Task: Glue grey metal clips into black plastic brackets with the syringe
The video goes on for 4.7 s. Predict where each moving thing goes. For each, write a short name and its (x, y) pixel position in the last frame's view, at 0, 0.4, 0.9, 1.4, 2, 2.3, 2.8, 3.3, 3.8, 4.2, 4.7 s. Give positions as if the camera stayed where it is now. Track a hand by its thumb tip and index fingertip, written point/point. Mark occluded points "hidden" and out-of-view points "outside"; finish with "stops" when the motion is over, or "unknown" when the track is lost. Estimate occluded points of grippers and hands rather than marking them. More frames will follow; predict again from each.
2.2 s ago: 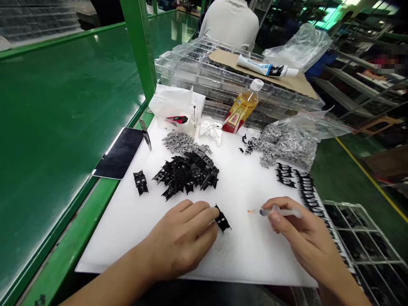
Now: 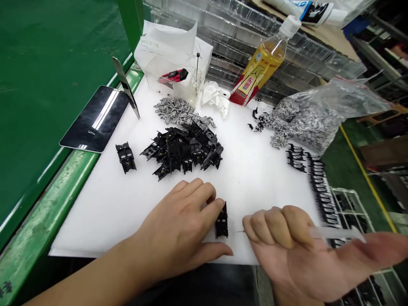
clear syringe with orange needle hub: (305, 233) (290, 236) (284, 228) (284, 229) (286, 232) (287, 232) (286, 235) (288, 238) (290, 244) (291, 249) (291, 251)
left hand: (231, 248)/(223, 211) (222, 234)/(221, 217) (223, 231)/(223, 213) stops

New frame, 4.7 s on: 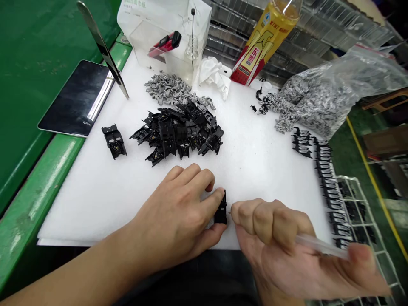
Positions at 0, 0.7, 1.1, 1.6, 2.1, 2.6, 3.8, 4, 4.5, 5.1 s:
clear syringe with orange needle hub: (296, 238) (306, 240) (302, 240) (301, 245) (294, 227) (294, 231) (292, 233) (291, 232) (294, 237) (284, 236)
left hand: (223, 218)/(219, 201) (230, 224)/(220, 201) (230, 222)/(219, 200) (228, 219)/(220, 200) (224, 218)/(218, 201) stops
right hand: (381, 252)/(296, 254) (397, 270)/(301, 253) (379, 247)/(296, 253) (374, 253)/(296, 261) (378, 247)/(290, 243) (376, 258)/(286, 246) (367, 243)/(288, 248) (371, 239)/(288, 250) (352, 229)/(289, 252) (358, 244)/(287, 256)

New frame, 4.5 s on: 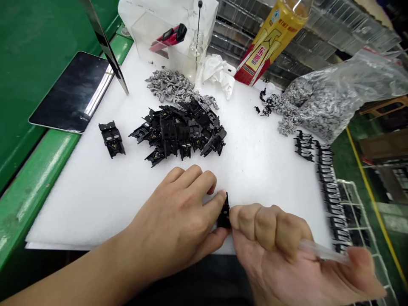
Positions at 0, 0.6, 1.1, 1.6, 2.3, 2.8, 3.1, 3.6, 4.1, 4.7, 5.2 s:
clear syringe with orange needle hub: (298, 244) (287, 243) (300, 248) (299, 248) (255, 169) (250, 169) stops
black plastic bracket: (224, 212) (223, 212) (224, 213) (224, 213) (220, 214) (216, 213) (216, 209) (215, 211) (218, 210) stops
small grey metal clip: hidden hidden hidden hidden hidden hidden (207, 107) (285, 111) (241, 212) (222, 211) (222, 212)
left hand: (224, 221)/(218, 205) (224, 222)/(219, 205) (226, 224)/(219, 205) (227, 224)/(218, 204) (219, 228)/(220, 205) (219, 225)/(209, 204) (215, 210)/(210, 198) (217, 221)/(211, 203) (215, 224)/(219, 203) (217, 223)/(217, 210) (216, 221)/(217, 210)
right hand: (365, 241)/(294, 261) (372, 258)/(292, 265) (372, 270)/(293, 268) (380, 273)/(297, 269) (333, 152)/(257, 187) (209, 96)/(214, 100) (205, 106)/(210, 107) (283, 116)/(280, 127) (249, 214)/(243, 218) (232, 216)/(222, 221) (237, 212)/(235, 220)

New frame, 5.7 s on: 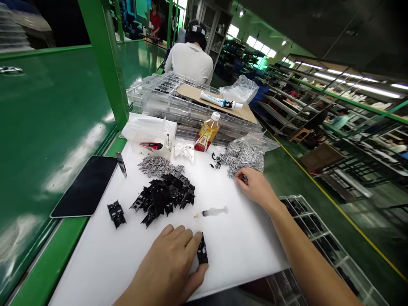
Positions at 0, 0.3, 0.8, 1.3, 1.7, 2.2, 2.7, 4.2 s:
black plastic bracket: (202, 250) (202, 251) (204, 253) (204, 252) (204, 253) (206, 246) (210, 243) hidden
small grey metal clip: (235, 177) (235, 186) (217, 235) (202, 257) (204, 252) (206, 246) (208, 240) hidden
left hand: (199, 261)/(203, 244) (201, 264)/(203, 245) (204, 266)/(202, 250) (203, 267)/(200, 256) (203, 268)/(200, 257) (194, 263)/(212, 234) (197, 248)/(205, 249) (197, 246)/(204, 243)
right hand: (233, 178)/(236, 177) (234, 189)/(235, 190) (221, 233)/(219, 237) (211, 258)/(205, 264) (208, 255)/(206, 264) (222, 251)/(212, 230) (223, 250)/(214, 236) (245, 204)/(242, 194)

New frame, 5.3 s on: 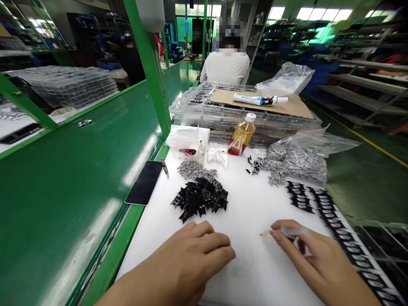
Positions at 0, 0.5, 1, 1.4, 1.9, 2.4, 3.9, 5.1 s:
clear syringe with orange needle hub: (290, 232) (305, 249) (322, 268) (291, 246) (297, 263) (297, 262) (303, 272) (308, 287)
black plastic bracket: hidden (228, 248) (231, 256) (243, 261) stops
left hand: (199, 267)/(233, 265) (217, 248)/(226, 252) (228, 271)/(230, 247) (242, 276)/(245, 252) (243, 268)/(245, 247) (243, 267)/(246, 244) (245, 269)/(245, 247) (247, 271)/(244, 246)

